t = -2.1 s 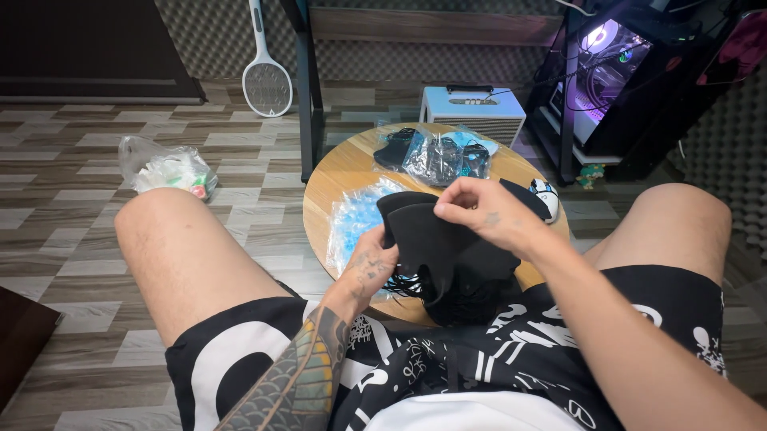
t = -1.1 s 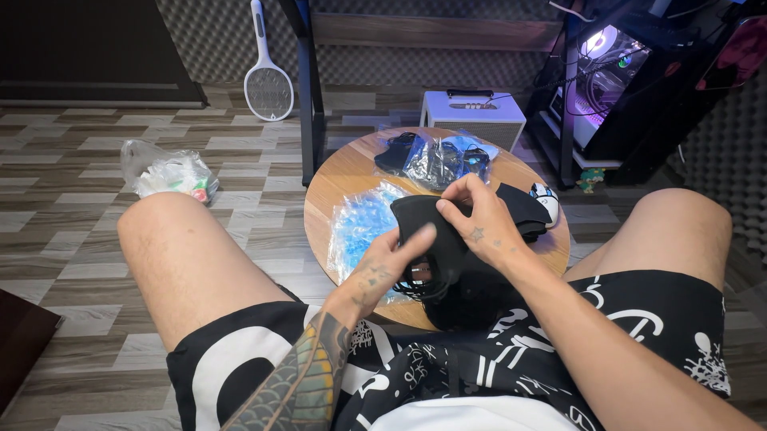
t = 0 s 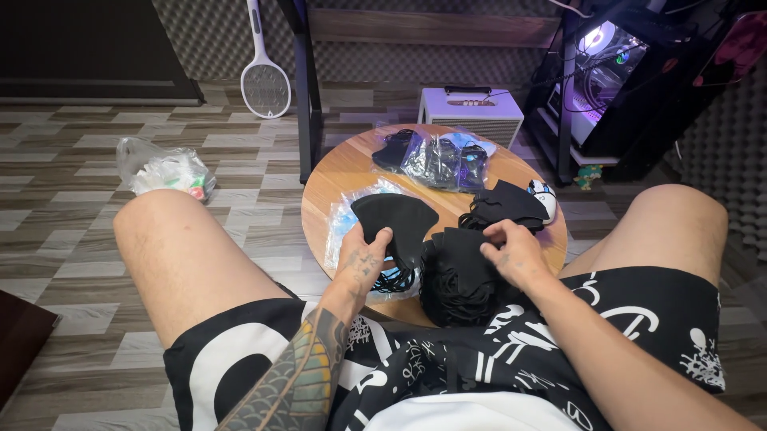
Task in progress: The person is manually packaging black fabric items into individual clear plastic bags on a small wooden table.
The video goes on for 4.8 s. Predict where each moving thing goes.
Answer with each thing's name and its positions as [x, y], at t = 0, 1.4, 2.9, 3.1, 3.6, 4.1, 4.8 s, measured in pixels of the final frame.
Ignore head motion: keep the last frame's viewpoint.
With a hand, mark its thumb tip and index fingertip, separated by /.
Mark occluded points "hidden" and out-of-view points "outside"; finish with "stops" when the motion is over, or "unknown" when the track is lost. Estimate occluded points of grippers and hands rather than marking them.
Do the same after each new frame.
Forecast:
stack of black fabric masks: [395, 227] [406, 225] [434, 236] [430, 235] [426, 236] stops
black fabric mask: [461, 257] [454, 241] hidden hidden hidden hidden hidden
left hand: [393, 224]/[389, 224] [424, 223]/[424, 230] [394, 195]/[405, 186] [389, 195]/[398, 187] [380, 191]/[396, 189] [429, 228]/[432, 236] [439, 229]/[436, 239]
right hand: [484, 251]/[486, 237] [456, 221]/[456, 214] [456, 204]/[448, 199] [453, 202]/[442, 199] [450, 207]/[441, 207] [455, 194]/[442, 197] [448, 200]/[437, 211]

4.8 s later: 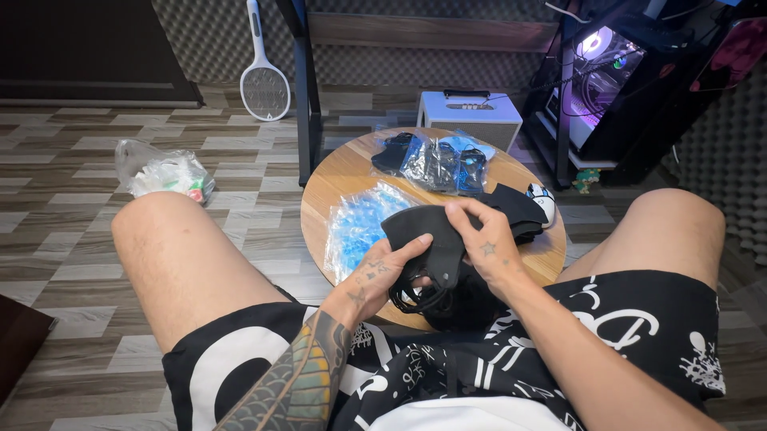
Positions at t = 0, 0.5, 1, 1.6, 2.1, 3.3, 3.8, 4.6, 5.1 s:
stack of black fabric masks: [425, 243] [392, 232] [398, 239] [400, 239] [397, 231] [430, 238] [407, 236] stops
black fabric mask: hidden hidden hidden hidden hidden hidden [472, 260] [472, 259] [482, 237]
left hand: [440, 231]/[435, 241] [390, 226]/[386, 235] [391, 232]/[390, 240] [395, 233]/[393, 237] [406, 228]/[404, 232] [436, 235]/[431, 236] [397, 234]/[399, 239] stops
right hand: [448, 203]/[437, 213] [499, 219]/[497, 211] [487, 260]/[493, 237] [495, 243]/[501, 230] [479, 222]/[473, 212] [447, 210]/[446, 205] [507, 238]/[511, 229] [489, 250]/[495, 241] [499, 215]/[497, 204]

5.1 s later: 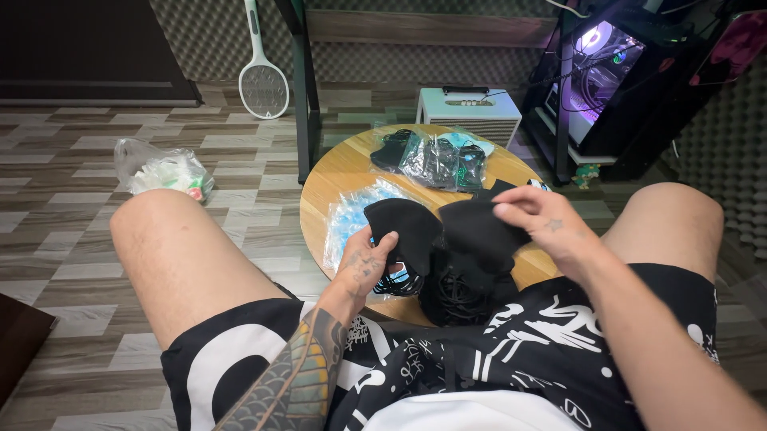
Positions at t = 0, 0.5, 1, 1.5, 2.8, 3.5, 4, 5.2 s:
stack of black fabric masks: [403, 233] [422, 241] [429, 235] [435, 242] [471, 232] [475, 230] [458, 226] [483, 157]
clear plastic bag: hidden hidden hidden hidden [374, 240] [374, 240] [390, 163] [433, 216]
black fabric mask: [479, 233] [436, 237] hidden hidden hidden hidden hidden hidden
left hand: [396, 231]/[400, 234] [430, 231]/[430, 242] [430, 227]/[428, 237] [397, 199]/[401, 190] [355, 248]/[334, 250] [343, 249]/[336, 248] [369, 174]/[363, 173] [429, 175]/[439, 148]
right hand: [496, 211]/[494, 200] [450, 219]/[453, 212] [449, 204]/[451, 196] [453, 216]/[448, 205] [466, 221]/[481, 228] [474, 221]/[484, 231] [469, 211]/[457, 218] [475, 166]/[464, 161]

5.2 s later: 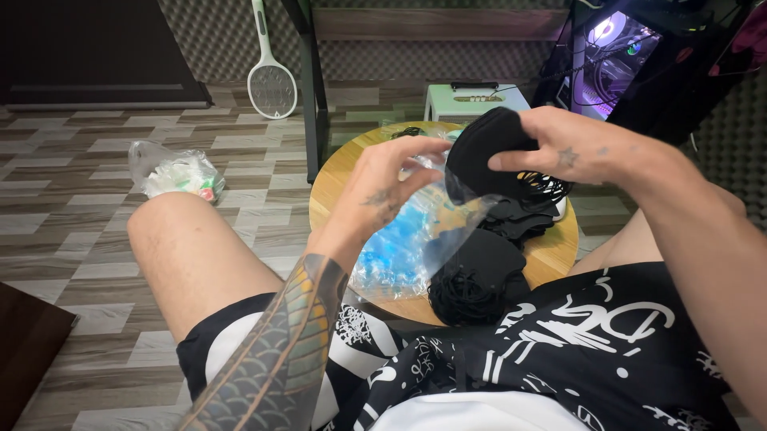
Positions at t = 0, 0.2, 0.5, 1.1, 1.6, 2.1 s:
stack of black fabric masks: [497, 156] [489, 175] [478, 187] [481, 201] [475, 203] [439, 178]
clear plastic bag: [446, 215] [455, 211] [454, 211] [473, 197] [475, 199] [439, 166]
left hand: [442, 174]/[452, 147] [455, 187]/[466, 144] [450, 188]/[463, 146] [429, 144]/[394, 142] [486, 178]/[467, 173] [412, 173]/[405, 161]
right hand: [489, 165]/[478, 160] [482, 185]/[499, 185] [482, 179]/[470, 197] [510, 193]/[493, 200] [479, 184]/[468, 192] [558, 218]/[535, 227]

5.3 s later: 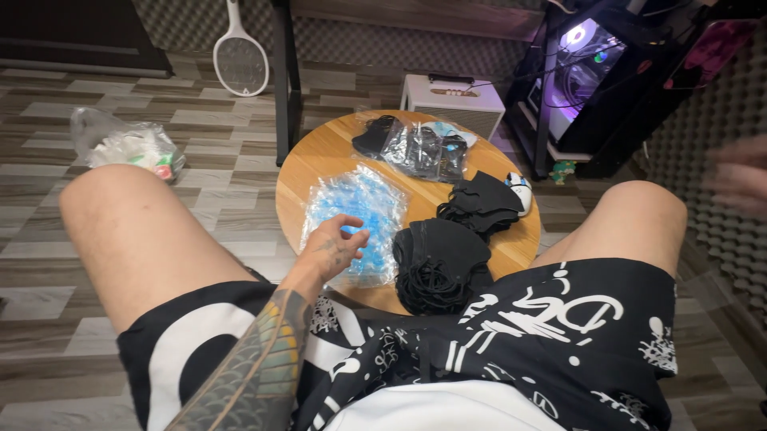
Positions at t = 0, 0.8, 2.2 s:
black fabric mask: [448, 249] [448, 249] [376, 215]
left hand: [366, 232]/[362, 228] [367, 241]/[370, 240] [366, 210]/[370, 207]
right hand: [673, 173]/[657, 153] [452, 240]/[462, 220] [470, 210]/[466, 211]

